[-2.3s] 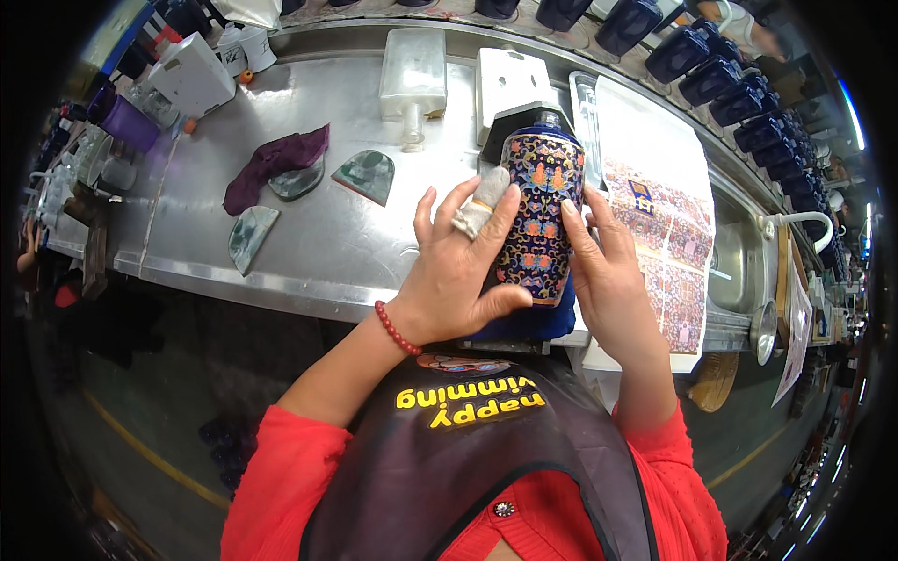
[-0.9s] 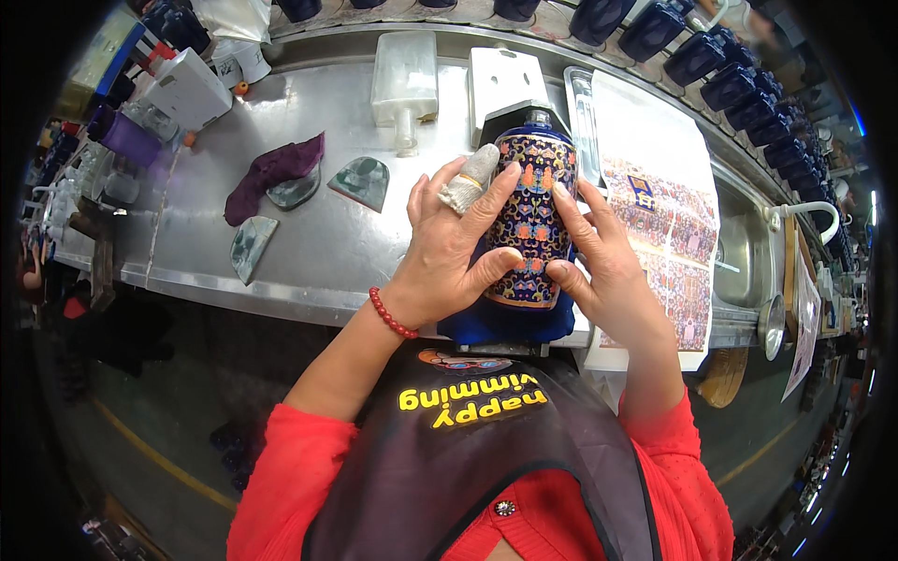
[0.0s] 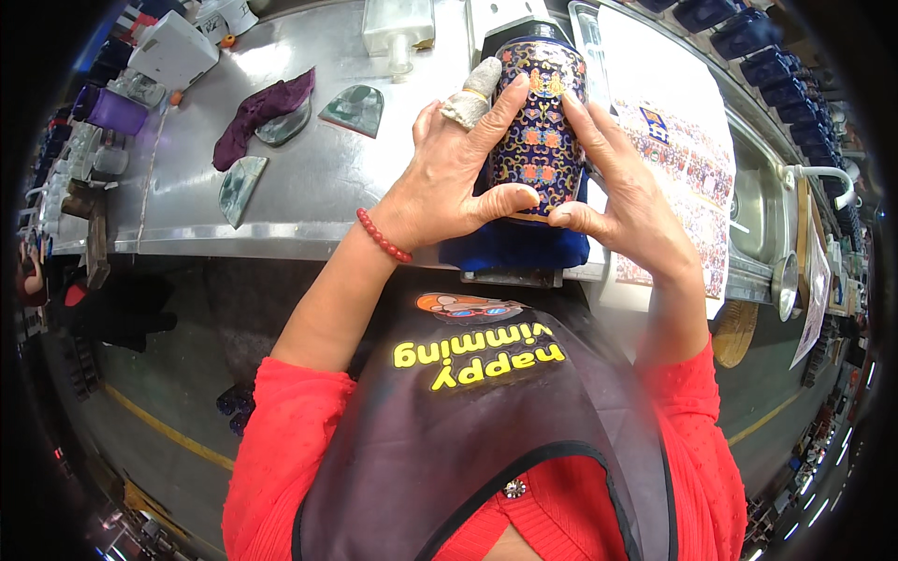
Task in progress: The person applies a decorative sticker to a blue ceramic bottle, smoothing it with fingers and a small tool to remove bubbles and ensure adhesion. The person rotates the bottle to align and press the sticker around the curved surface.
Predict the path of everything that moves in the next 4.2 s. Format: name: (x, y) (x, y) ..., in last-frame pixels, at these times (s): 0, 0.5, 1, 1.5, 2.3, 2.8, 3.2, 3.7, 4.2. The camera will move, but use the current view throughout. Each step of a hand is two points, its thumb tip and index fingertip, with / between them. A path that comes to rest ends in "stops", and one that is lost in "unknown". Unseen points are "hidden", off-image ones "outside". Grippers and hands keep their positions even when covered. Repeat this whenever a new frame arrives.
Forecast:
small black scraper: hidden hidden (597, 173) (556, 26) (564, 191) (530, 281) (578, 215) (601, 213) (548, 258)
left hand: (537, 214)/(527, 85) (539, 212)/(528, 83) (536, 211)/(504, 86) (534, 232)/(490, 124) (530, 230)/(476, 122) (526, 227)/(481, 118) (523, 223)/(473, 122) (534, 219)/(475, 122) (528, 212)/(474, 121)
right hand: (542, 218)/(566, 100) (541, 221)/(565, 99) (556, 203)/(580, 103) (533, 76)/(537, 51) (549, 191)/(548, 170) (548, 287)/(533, 275) (565, 234)/(577, 214) (588, 228)/(598, 214) (562, 268)/(560, 256)

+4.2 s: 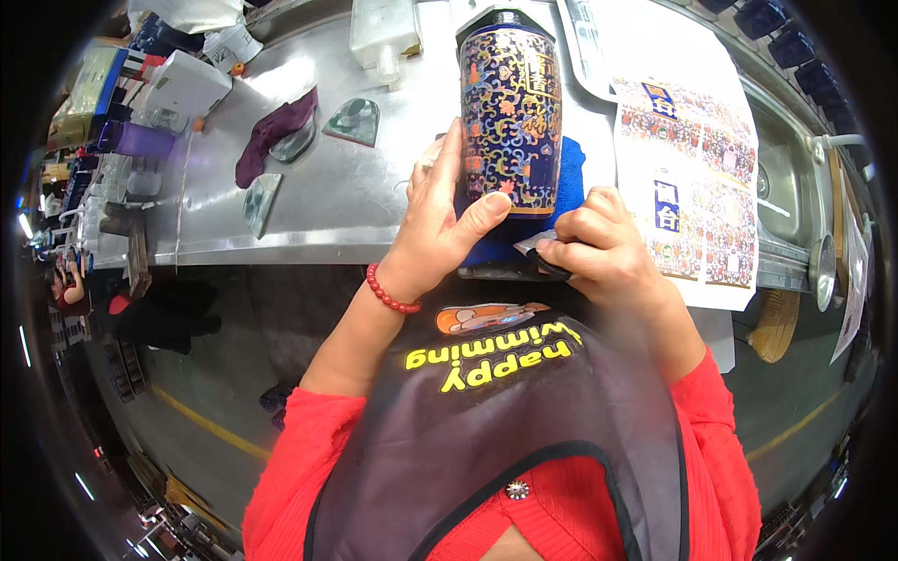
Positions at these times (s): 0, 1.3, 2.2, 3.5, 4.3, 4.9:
small black scraper: (544, 250) (609, 201) (586, 192) (589, 190) (594, 194) (551, 204)
left hand: (511, 203)/(459, 119) (506, 235)/(507, 182) (492, 250)/(500, 205) (481, 256)/(481, 209) (518, 241)/(560, 227) (515, 222)/(484, 129)
right hand: (562, 260)/(555, 247) (596, 195)/(605, 188) (577, 183)/(582, 171) (579, 183)/(586, 173) (595, 178)/(592, 171) (560, 196)/(569, 180)

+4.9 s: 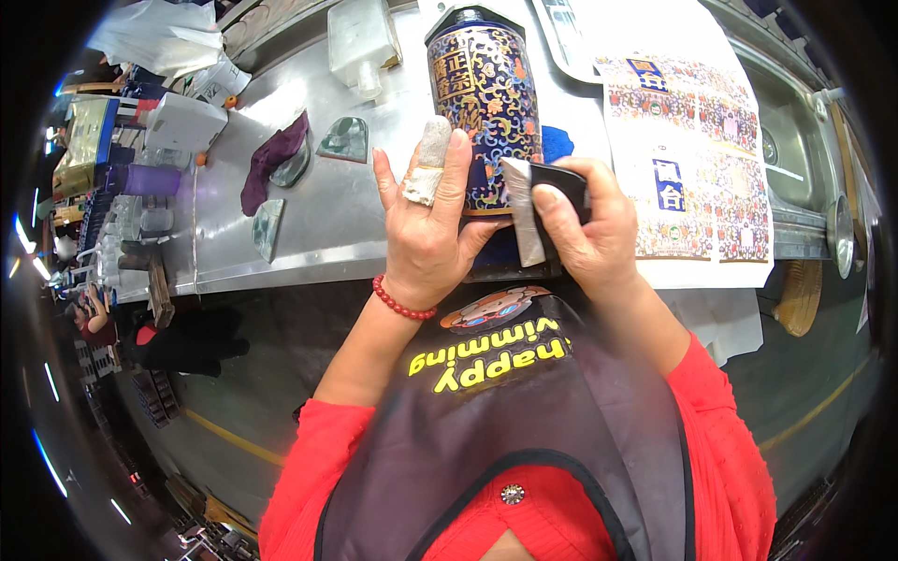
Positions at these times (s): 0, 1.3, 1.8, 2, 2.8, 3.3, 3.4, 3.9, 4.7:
small black scraper: (542, 199) (522, 264) (579, 200) (575, 201) (509, 211) (474, 167) (505, 280) (548, 52) hidden
left hand: (509, 222)/(460, 133) (517, 217)/(433, 108) (505, 244)/(495, 189) (507, 249)/(509, 210) (509, 226)/(444, 146) (517, 216)/(444, 131) (519, 216)/(444, 132) (523, 232)/(444, 128) (542, 155)/(461, 51)
right hand: (549, 189)/(558, 172) (552, 253)/(529, 231) (566, 205)/(571, 181) (569, 209)/(575, 189) (515, 210)/(495, 179) (503, 186)/(471, 181) (542, 240)/(512, 232) (535, 63)/(539, 51) (574, 113)/(505, 56)

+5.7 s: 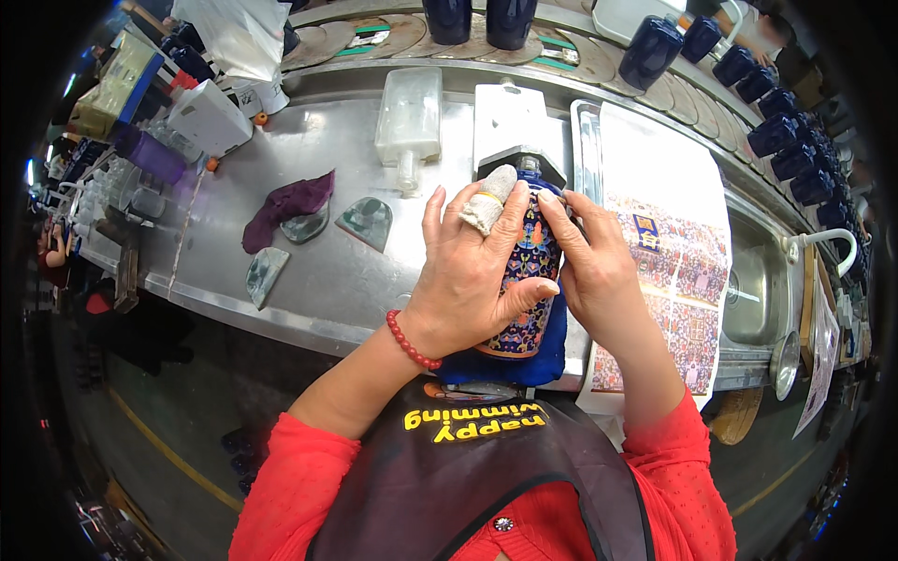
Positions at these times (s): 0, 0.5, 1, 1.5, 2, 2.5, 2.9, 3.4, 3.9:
left hand: (558, 301)/(518, 188) (560, 296)/(517, 184) (557, 296)/(519, 188) (554, 298)/(517, 185) (556, 317)/(544, 198) (549, 296)/(549, 193) (549, 289)/(550, 186) (532, 352)/(513, 250) (455, 338)/(435, 282)
right hand: (573, 253)/(542, 195) (572, 253)/(542, 196) (574, 256)/(548, 196) (573, 257)/(546, 197) (582, 260)/(568, 193) (585, 264)/(576, 204) (583, 276)/(567, 235) (568, 316)/(562, 278) (551, 342)/(562, 305)

